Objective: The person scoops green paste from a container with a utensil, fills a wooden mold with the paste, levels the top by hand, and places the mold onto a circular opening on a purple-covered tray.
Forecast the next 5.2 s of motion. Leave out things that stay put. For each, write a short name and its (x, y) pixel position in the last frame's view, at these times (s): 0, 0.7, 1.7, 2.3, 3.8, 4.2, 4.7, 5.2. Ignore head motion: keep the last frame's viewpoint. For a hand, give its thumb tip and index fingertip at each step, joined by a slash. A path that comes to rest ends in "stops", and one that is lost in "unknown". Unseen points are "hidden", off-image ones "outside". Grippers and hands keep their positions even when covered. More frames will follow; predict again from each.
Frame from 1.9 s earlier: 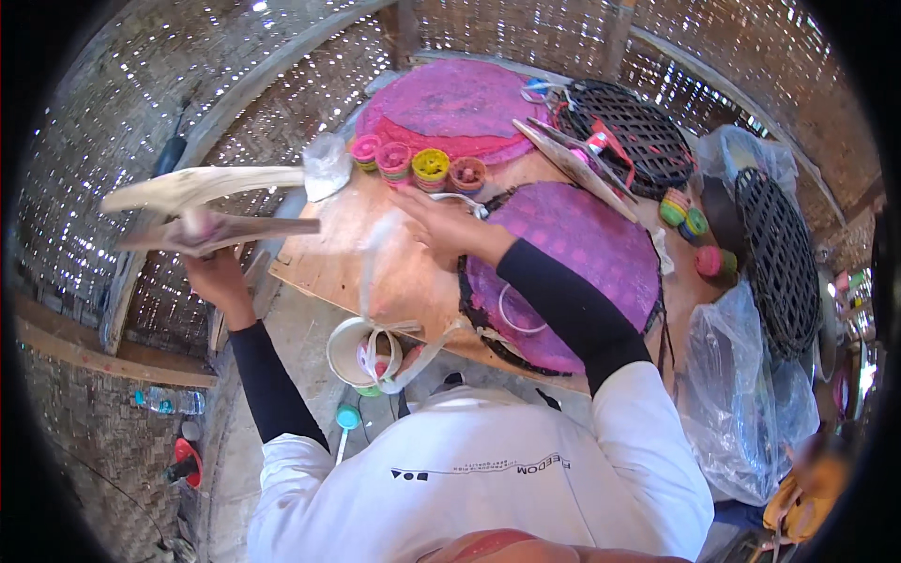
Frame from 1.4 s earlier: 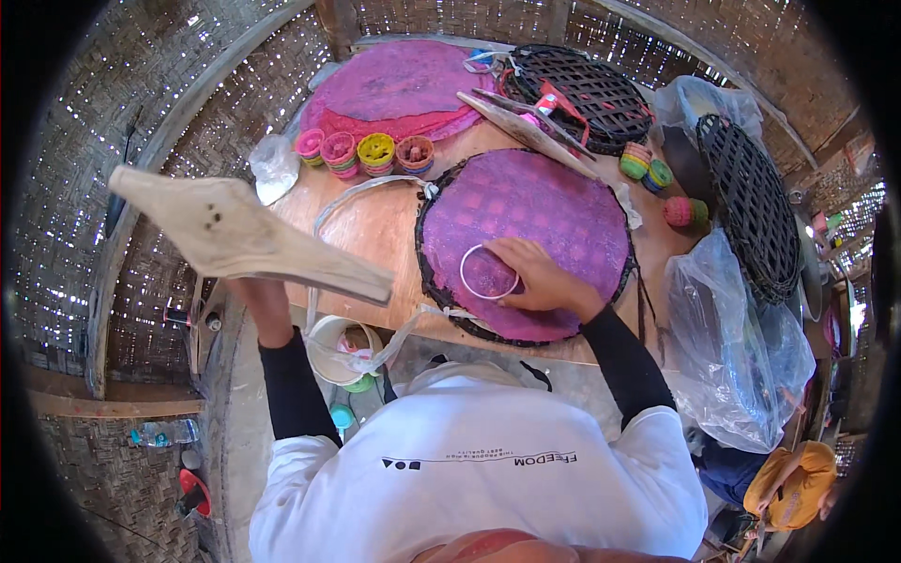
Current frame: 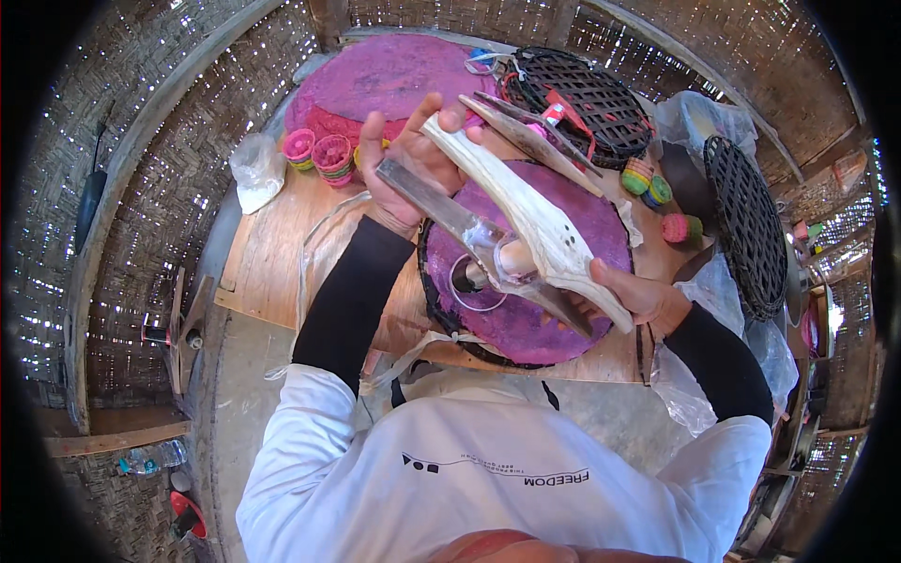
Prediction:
pale wooden press plunger: (542, 232) (521, 250) (486, 251) (519, 206) (533, 160) (507, 185) (506, 199) (481, 186)
wooden press mold with metal barrel: (490, 251) (481, 264) (425, 242) (460, 192) (485, 170) (471, 194) (474, 210) (418, 169)
left hand: (363, 118)/(440, 93) (379, 148)/(426, 137) (354, 164)/(387, 160) (512, 255)/(507, 194) (360, 53)/(432, 42) (370, 87)/(399, 106) (384, 118)/(398, 137) (370, 112)/(379, 127)
right hand: (591, 260)/(545, 288) (563, 275)/(538, 305) (527, 282)/(546, 314) (570, 249)/(537, 268) (575, 199)/(544, 232) (535, 199)/(532, 249) (535, 208)/(548, 265) (509, 209)/(550, 239)

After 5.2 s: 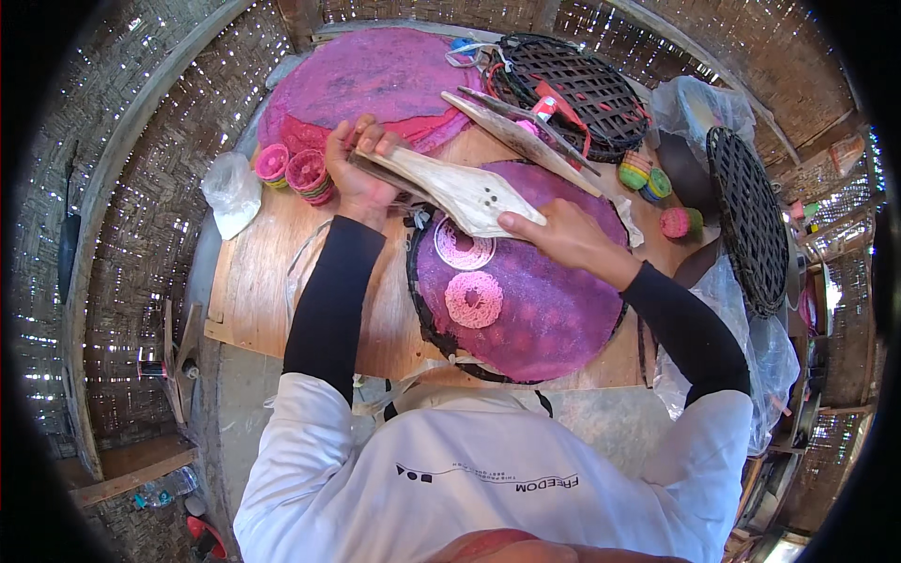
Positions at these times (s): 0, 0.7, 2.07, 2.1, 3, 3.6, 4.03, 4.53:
pale wooden press plunger: (472, 197) (441, 144) (430, 171) (432, 180) (790, 458) (733, 166) outside (170, 80)
wooden press mold with metal barrel: (401, 183) (455, 197) (324, 197) (318, 212) (569, 285) (647, 177) (194, 230) (142, 322)
black woven tray: (746, 220) (746, 220) (746, 220) (746, 220) (746, 220) (746, 213) (723, 194) (681, 60)
left hand: (344, 122)/(356, 139) (466, 194)/(459, 155) (462, 199)/(449, 167) (467, 206)/(457, 175) (568, 341)/(587, 323) (649, 211)/(698, 174) (279, 170)/(250, 153) (167, 254)/(101, 249)
right hand: (503, 221)/(547, 247) (522, 183)/(485, 205) (561, 308)/(602, 254) (586, 295)/(636, 246) unknown

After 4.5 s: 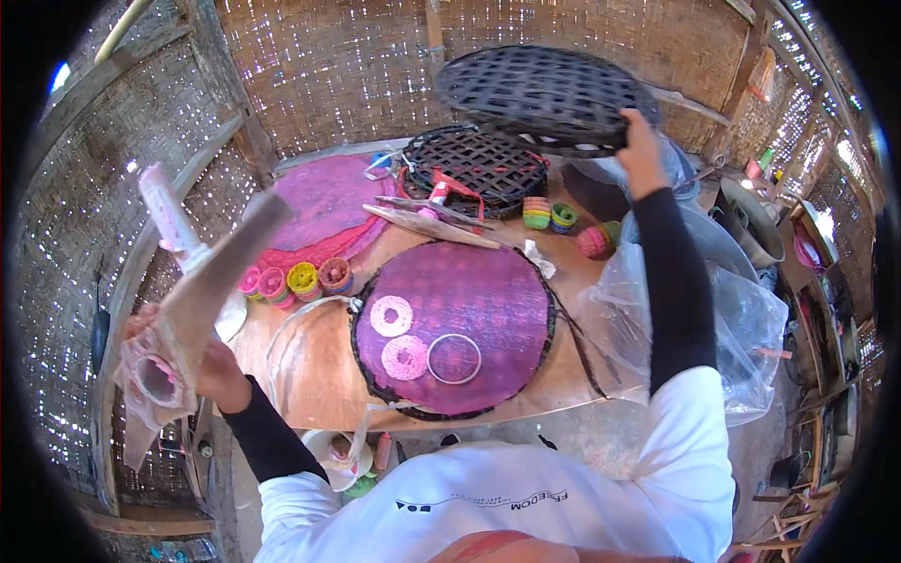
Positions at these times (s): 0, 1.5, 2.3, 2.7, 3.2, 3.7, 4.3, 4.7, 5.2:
pale wooden press plunger: (176, 225) (534, 182) (611, 130) (634, 113) (615, 137) (570, 194) (560, 223) (592, 217) (590, 222)
wooden press mold with metal barrel: (166, 359) (528, 283) (606, 189) (620, 162) (594, 199) (553, 277) (548, 304) (593, 302) (582, 318)
black woven tray: (546, 96) (446, 166) stops
blue basin of green paste: (704, 303) (650, 309) (671, 314) (684, 307) (727, 303) stops
clear plastic cover sheet: (697, 317) (697, 317) (697, 317) (697, 317) (697, 317) (710, 271) (737, 260) stops
left hand: (183, 321)/(143, 314) (553, 268)/(537, 259) (600, 159)/(600, 150) (635, 151)/(627, 137) (613, 179)/(588, 159) (566, 246)/(539, 231) (562, 280)/(551, 265) (605, 278)/(600, 259) (590, 294)/(567, 270)
right hand: (623, 144)/(620, 113) (739, 251)/(732, 242) (761, 305)/(755, 305) (768, 346)/(763, 343) (741, 352)/(741, 322) (724, 221)/(725, 224) (738, 213)/(738, 203) (728, 391)/(726, 374) (750, 338)/(751, 340)

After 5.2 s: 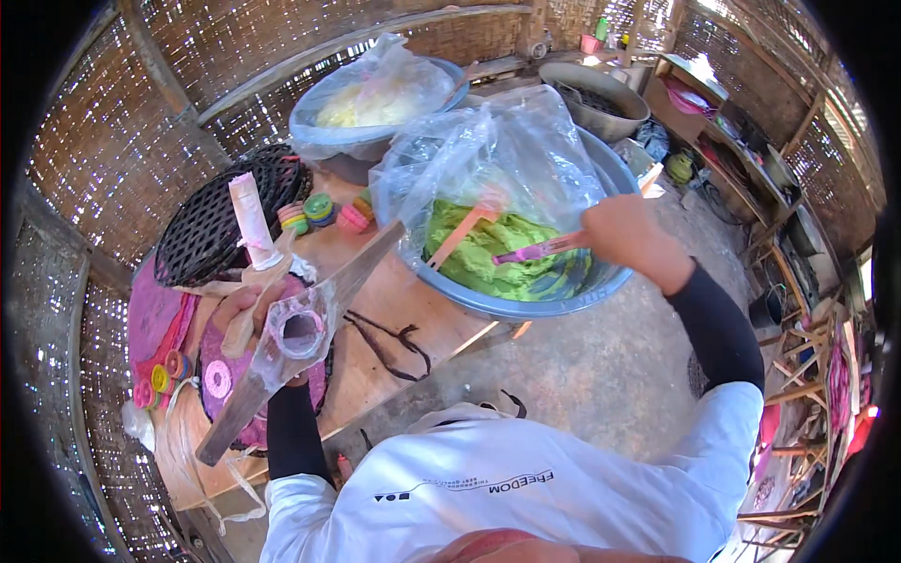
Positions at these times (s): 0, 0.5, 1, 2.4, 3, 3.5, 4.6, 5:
pale wooden press plunger: (258, 236) (245, 239) (245, 265) (260, 186) (270, 194) (276, 189) (255, 194) (244, 192)
wooden press mold with metal barrel: (298, 331) (281, 328) (281, 358) (316, 242) (294, 241) (318, 238) (329, 238) (303, 229)
wooden spatula with pink wrap: (563, 245) (607, 194) (548, 223) (542, 162) (592, 224) (490, 180) (444, 253) (433, 273)
left hand: (293, 304)/(258, 295) (281, 295)/(235, 300) (274, 313)/(252, 317) (324, 226)/(292, 218) (324, 236)/(275, 220) (334, 224)/(280, 212) (338, 228)/(309, 224) (292, 222)/(275, 203)
right hand: (591, 237)/(596, 237) (601, 210)/(602, 207) (536, 249)/(539, 246) (564, 181)/(558, 176) (575, 248)/(573, 234) (531, 186)/(519, 177) (452, 253)/(447, 238) (470, 288)/(456, 266)

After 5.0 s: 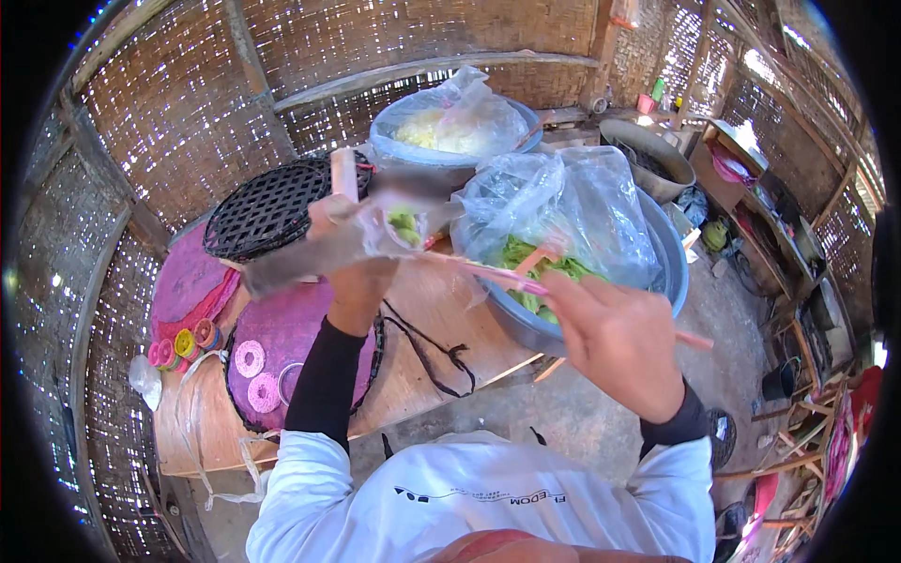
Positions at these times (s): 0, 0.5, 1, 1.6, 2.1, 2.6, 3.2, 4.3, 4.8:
pale wooden press plunger: (343, 180) (361, 176) (332, 156) (401, 363) (417, 309) (332, 365) (257, 323) (289, 343) (277, 345)
wooden press mold with metal barrel: (394, 229) (408, 216) (236, 243) (261, 318) (301, 365) (326, 393) (241, 355) (275, 370) (246, 365)
wooden spatula with pink wrap: (542, 289) (492, 292) (644, 294) (636, 300) stops
left hand: (386, 220)/(371, 199) (393, 212)/(376, 195) (286, 224)/(256, 203) (288, 342)/(280, 290) (335, 366)/(303, 342) (356, 419)/(338, 392) (143, 334)/(173, 278) (204, 342)/(218, 327) (194, 337)/(205, 321)
right hand: (556, 310)/(550, 289) (519, 313)/(517, 293) (604, 299)/(613, 297) (436, 309)/(353, 378) (439, 320)/(418, 292) (344, 424)/(348, 336) (312, 330)/(327, 362) (316, 331)/(364, 364) (304, 342)/(352, 352)

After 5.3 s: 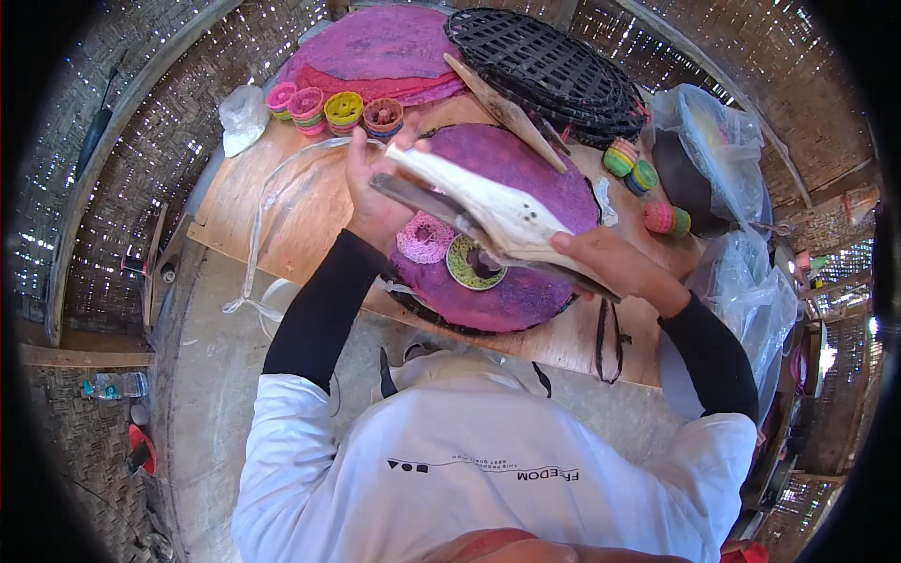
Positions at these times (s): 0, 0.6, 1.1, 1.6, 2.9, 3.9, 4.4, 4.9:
pale wooden press plunger: (510, 218) (417, 137) (417, 147) (422, 149) (618, 228) (510, 256) (510, 261) (492, 246)
wooden press mold with metal barrel: (472, 235) (399, 184) (404, 193) (412, 195) (583, 226) (471, 265) (476, 273) (415, 232)
white plastic ring: (476, 260) (475, 258) (472, 257) (528, 265) (481, 281) stops
left hand: (369, 133)/(413, 123) (454, 194)/(430, 153) (443, 205)/(429, 166) (449, 209)/(438, 173) (429, 338)/(446, 324) (360, 144)/(394, 151) (368, 164)/(397, 159) (349, 158)/(375, 154)
right hand: (555, 239)/(574, 286) (487, 290)/(491, 223) (478, 292)/(485, 218) (523, 300)/(547, 231) (624, 303)/(581, 299) (552, 272)/(550, 315) (552, 278)/(579, 326) (530, 273)/(566, 291)

